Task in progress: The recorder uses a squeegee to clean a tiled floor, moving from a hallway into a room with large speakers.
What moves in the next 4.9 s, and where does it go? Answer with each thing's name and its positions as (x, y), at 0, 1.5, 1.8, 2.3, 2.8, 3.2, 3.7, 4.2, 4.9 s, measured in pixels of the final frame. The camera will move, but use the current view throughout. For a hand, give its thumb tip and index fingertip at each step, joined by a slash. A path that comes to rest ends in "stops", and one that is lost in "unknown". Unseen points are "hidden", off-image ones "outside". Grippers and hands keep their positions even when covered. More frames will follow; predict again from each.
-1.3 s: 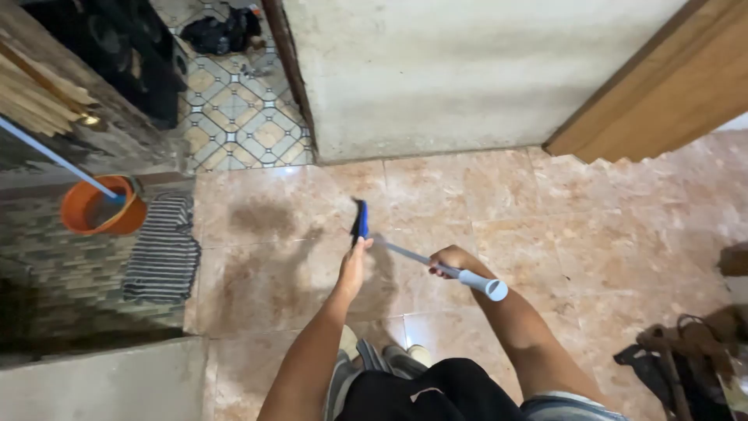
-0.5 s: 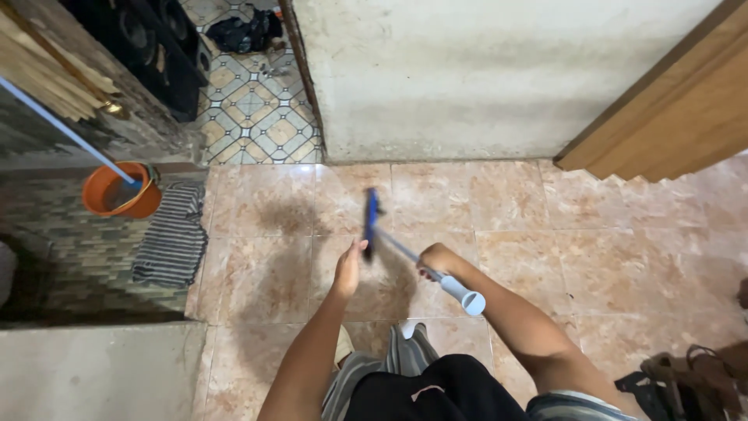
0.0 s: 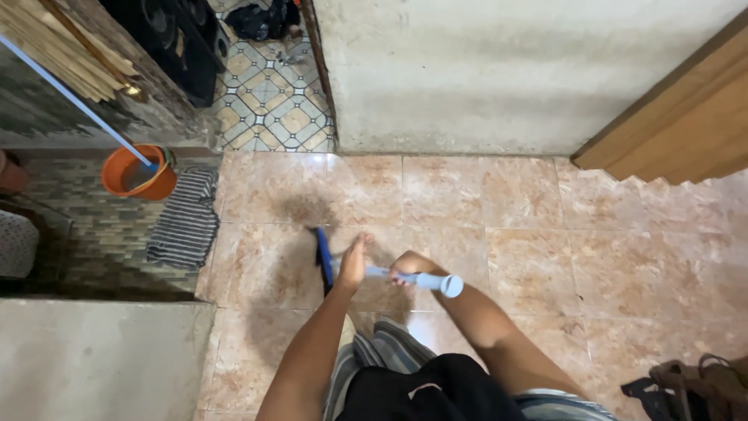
blue broom with black bristles and pale blue handle: (376, 271) (397, 254) (460, 244) (424, 257) (406, 277) (476, 262) (408, 281) (440, 273) (438, 277)
left hand: (361, 236)/(373, 236) (375, 235)/(382, 228) (389, 236)/(399, 232) (374, 239)/(382, 235) (355, 249)/(365, 250) (373, 247)/(382, 243) (365, 247)/(374, 244) (373, 246)/(382, 242) (402, 253)/(410, 248)
right hand: (391, 274)/(391, 279) (409, 256)/(409, 261) (469, 252)/(471, 258) (433, 267)/(436, 271) (423, 285)/(423, 289) (481, 280)/(487, 289) (422, 289)/(420, 289) (453, 281)/(455, 286) (453, 289)/(450, 288)

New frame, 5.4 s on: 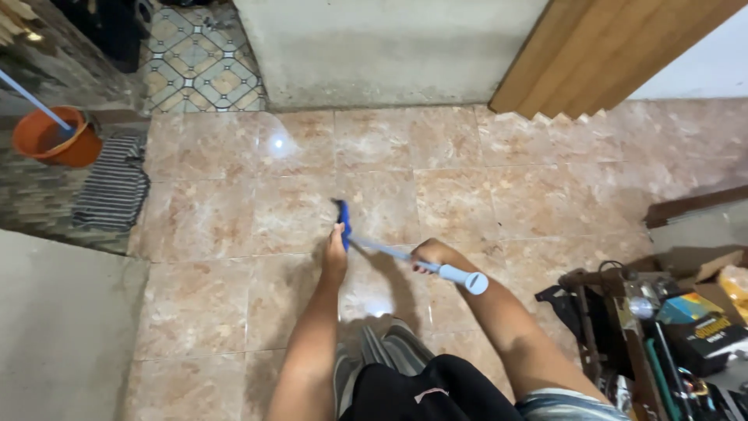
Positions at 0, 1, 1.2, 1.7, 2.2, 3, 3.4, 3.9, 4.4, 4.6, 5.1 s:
blue broom with black bristles and pale blue handle: (395, 251) (350, 274) (362, 261) (409, 231) (326, 311) (386, 253) (337, 317) (392, 270) (368, 282) (337, 333) (388, 296)
left hand: (335, 227)/(343, 223) (335, 236)/(342, 233) (329, 240)/(336, 236) (337, 242)/(345, 237) (311, 256)/(322, 251) (319, 260)/(328, 254) (313, 268)/(322, 262) (324, 272)/(333, 267) (324, 276)/(334, 269) (315, 286)/(324, 279) (316, 293)/(325, 284)
right hand: (412, 260)/(410, 263) (357, 279)/(356, 280) (378, 269)/(378, 273) (416, 252)/(420, 255) (339, 315)/(332, 311) (399, 278)/(407, 277) (357, 322)/(350, 321) (410, 283)/(410, 284) (389, 303)/(386, 299) (355, 339)/(348, 336) (410, 303)/(410, 308)

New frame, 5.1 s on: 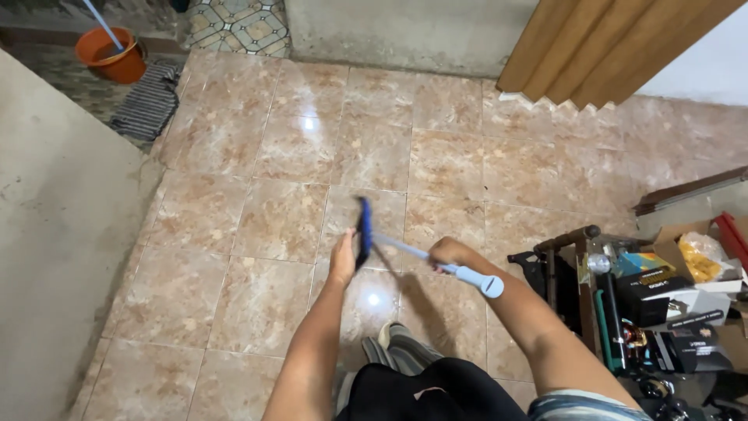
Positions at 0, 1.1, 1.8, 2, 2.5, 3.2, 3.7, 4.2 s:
blue broom with black bristles and pale blue handle: (411, 250) (368, 320) (396, 343) (371, 396) (462, 370) outside (509, 389) (523, 359)
left hand: (347, 231)/(355, 228) (321, 275)/(330, 269) (352, 308)/(361, 302) (359, 322)/(368, 315) (390, 358)/(397, 347) (435, 377)/(437, 365) stops
right hand: (431, 260)/(430, 265) (390, 326)/(389, 329) (417, 367)/(413, 357) (396, 408)/(393, 399) (481, 388)/(477, 384) outside (533, 405)/(530, 404) (543, 391)/(538, 377)

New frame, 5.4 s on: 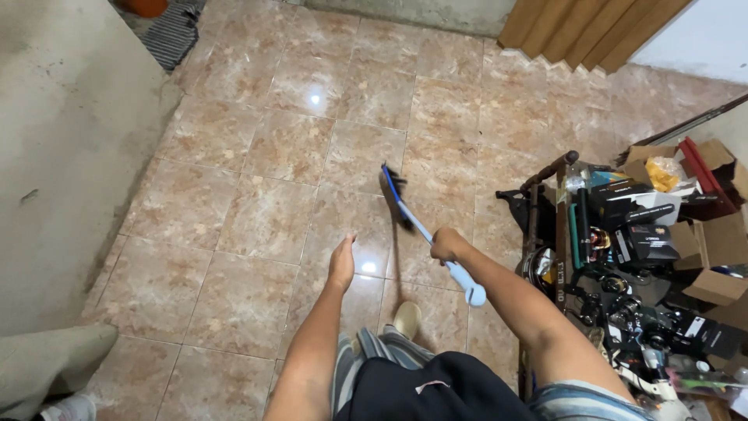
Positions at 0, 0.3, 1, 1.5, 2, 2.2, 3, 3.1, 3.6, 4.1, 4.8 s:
blue broom with black bristles and pale blue handle: (420, 227) (396, 253) (399, 268) (415, 261) (444, 266) (449, 239) (437, 251) (432, 237) (437, 248) (433, 232) (458, 252)
left hand: (347, 236)/(355, 235) (345, 237)/(353, 238) (336, 243)/(344, 244) (353, 241)/(360, 239) (366, 240)/(374, 239) (372, 240)/(379, 239) (402, 221)/(409, 222) (400, 218)/(409, 220) (395, 202)/(404, 208) (396, 200)/(406, 206) (400, 198)/(409, 203)
right hand: (434, 254)/(436, 253) (416, 273)/(411, 263) (420, 279)/(419, 279) (435, 281)/(434, 276) (465, 278)/(464, 278) (465, 260)/(467, 259) (432, 238)/(435, 240) (432, 236)/(432, 238) (442, 246)/(442, 248) (434, 229)/(436, 230) (458, 240)/(461, 243)

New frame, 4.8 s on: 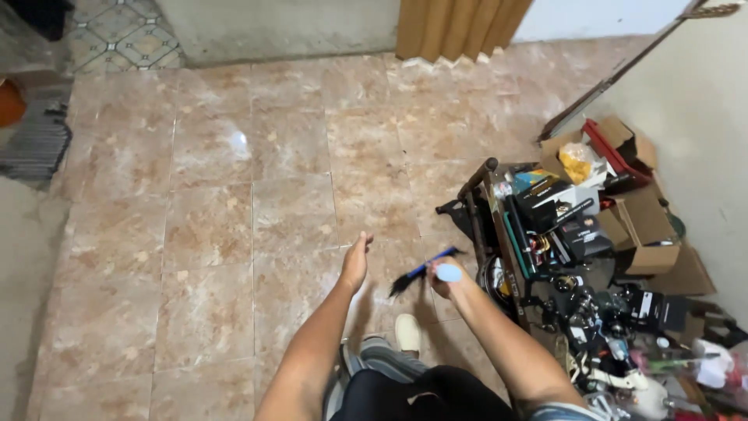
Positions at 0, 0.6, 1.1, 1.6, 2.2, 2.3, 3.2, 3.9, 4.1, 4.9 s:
blue broom with black bristles and pale blue handle: (434, 269) (426, 220) (420, 208) (375, 246) (404, 205) (388, 217) (397, 212) (334, 257) (362, 239) (343, 237)
left hand: (361, 234)/(372, 235) (355, 224)/(364, 225) (354, 220)/(363, 221) (333, 224)/(342, 224) (320, 230)/(330, 229) (317, 231)/(328, 229) (313, 227)/(323, 226) (298, 232)/(308, 231) (299, 231)/(310, 231) (306, 219)/(315, 218)
right hand: (430, 256)/(434, 259) (433, 229)/(431, 232) (423, 223)/(429, 227) (394, 240)/(390, 243) (410, 222)/(412, 225) (401, 233)/(401, 237) (413, 213)/(415, 218) (348, 250)/(350, 255) (382, 231)/(384, 237) (358, 240)/(360, 244)

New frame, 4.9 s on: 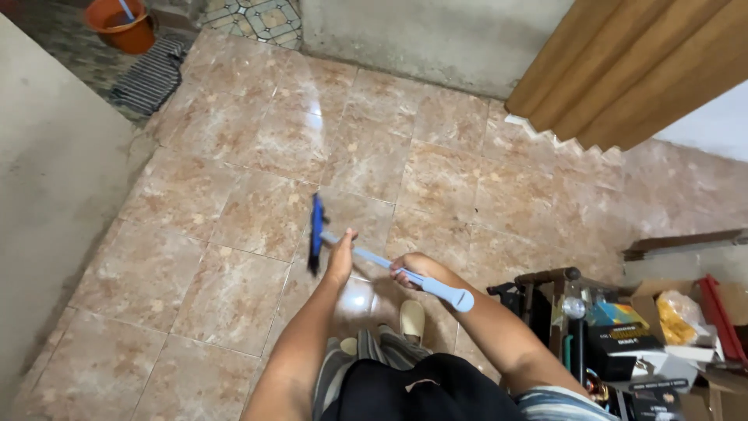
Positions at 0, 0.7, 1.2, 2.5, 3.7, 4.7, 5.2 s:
blue broom with black bristles and pale blue handle: (378, 260) (451, 241) (401, 249) (391, 231) (374, 189) (437, 180) (406, 177)
left hand: (348, 231)/(357, 232) (368, 220)/(377, 220) (371, 215)/(380, 217) (370, 187)/(377, 190) (356, 151)/(364, 155) (376, 145)/(382, 153) (377, 132)/(383, 142)
right hand: (391, 268)/(393, 272) (464, 253)/(464, 257) (418, 267)/(418, 267) (405, 245)/(400, 243) (385, 197)/(384, 202) (446, 198)/(446, 199) (419, 183)/(420, 191)

